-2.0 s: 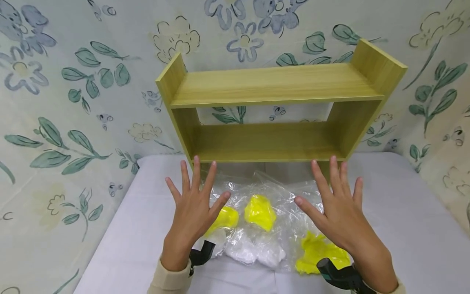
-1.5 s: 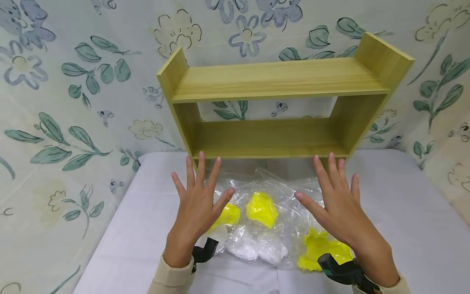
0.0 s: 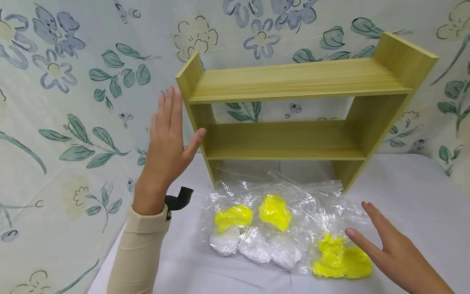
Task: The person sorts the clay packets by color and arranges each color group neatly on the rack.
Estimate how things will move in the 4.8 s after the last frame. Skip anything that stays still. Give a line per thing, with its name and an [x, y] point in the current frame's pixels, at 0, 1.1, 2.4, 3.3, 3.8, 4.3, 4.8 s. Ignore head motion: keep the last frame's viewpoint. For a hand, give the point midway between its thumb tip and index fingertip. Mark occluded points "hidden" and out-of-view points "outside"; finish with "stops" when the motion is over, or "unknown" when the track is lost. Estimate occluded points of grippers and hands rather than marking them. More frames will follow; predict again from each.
large yellow clay packet: [339, 257] [339, 257] [338, 259] [338, 257] [342, 244] [350, 241] [361, 234]
left hand: [194, 111] [193, 77] stops
right hand: [362, 216] [371, 230] [357, 255] [360, 255] [368, 247] [379, 243] [392, 234]

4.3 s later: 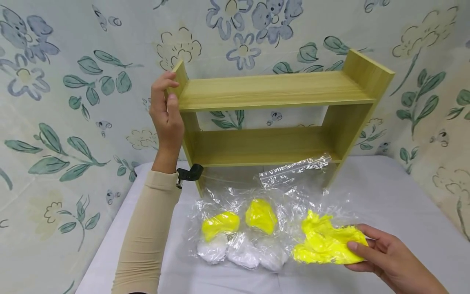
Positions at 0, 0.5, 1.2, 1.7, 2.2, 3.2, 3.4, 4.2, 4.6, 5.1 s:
large yellow clay packet: [328, 241] [337, 234] [349, 212] [353, 163] [353, 121] [327, 77] [326, 77] [312, 80] [311, 81] [315, 81]
right hand: [352, 240] [363, 232] [380, 209] [385, 165] [383, 122] [351, 71] [348, 69] [340, 71] [343, 64] [351, 81]

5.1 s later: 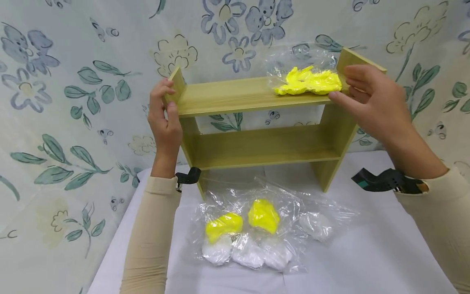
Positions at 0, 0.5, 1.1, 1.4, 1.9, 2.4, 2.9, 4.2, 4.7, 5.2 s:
round yellow clay packet: [264, 216] [264, 216] [264, 216] [264, 216] [264, 216] [264, 216] [264, 216] [270, 215] [272, 216] [275, 215]
right hand: [344, 80] [354, 119] [323, 176] [315, 194] [312, 215] [304, 222] [289, 223] [289, 215] [289, 217] [295, 215]

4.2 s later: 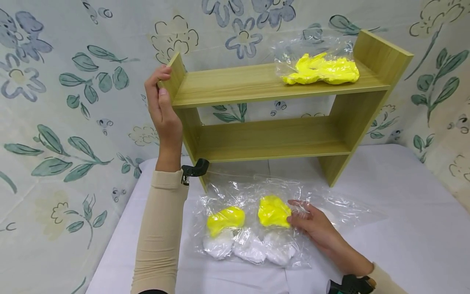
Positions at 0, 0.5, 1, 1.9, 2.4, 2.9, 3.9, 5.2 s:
round yellow clay packet: [274, 211] [276, 211] [279, 211] [282, 202] [291, 189] [304, 172] [315, 96] [279, 49]
right hand: [294, 212] [294, 214] [300, 212] [304, 202] [317, 191] [336, 176] [349, 100] [301, 37]

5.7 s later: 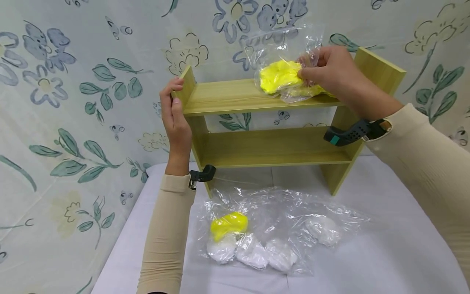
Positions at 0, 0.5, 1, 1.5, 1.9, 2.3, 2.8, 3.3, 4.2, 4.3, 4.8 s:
right hand: [303, 70] [314, 60] [330, 47] [348, 50] [345, 74] [325, 114] [299, 154] [279, 184] [266, 213] [264, 214] [255, 219]

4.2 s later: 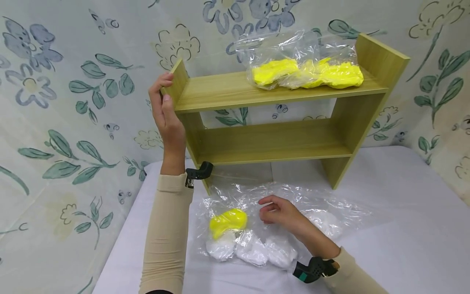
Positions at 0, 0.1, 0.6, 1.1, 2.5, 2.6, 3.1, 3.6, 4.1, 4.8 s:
oblong yellow clay packet: [228, 221] [228, 221] [228, 221] [227, 221] [238, 217] [240, 216] [245, 208] [253, 199] [257, 195] [265, 188]
right hand: [264, 210] [262, 212] [253, 217] [247, 216] [253, 215] [254, 214] [261, 206] [268, 196] [273, 191] [287, 184]

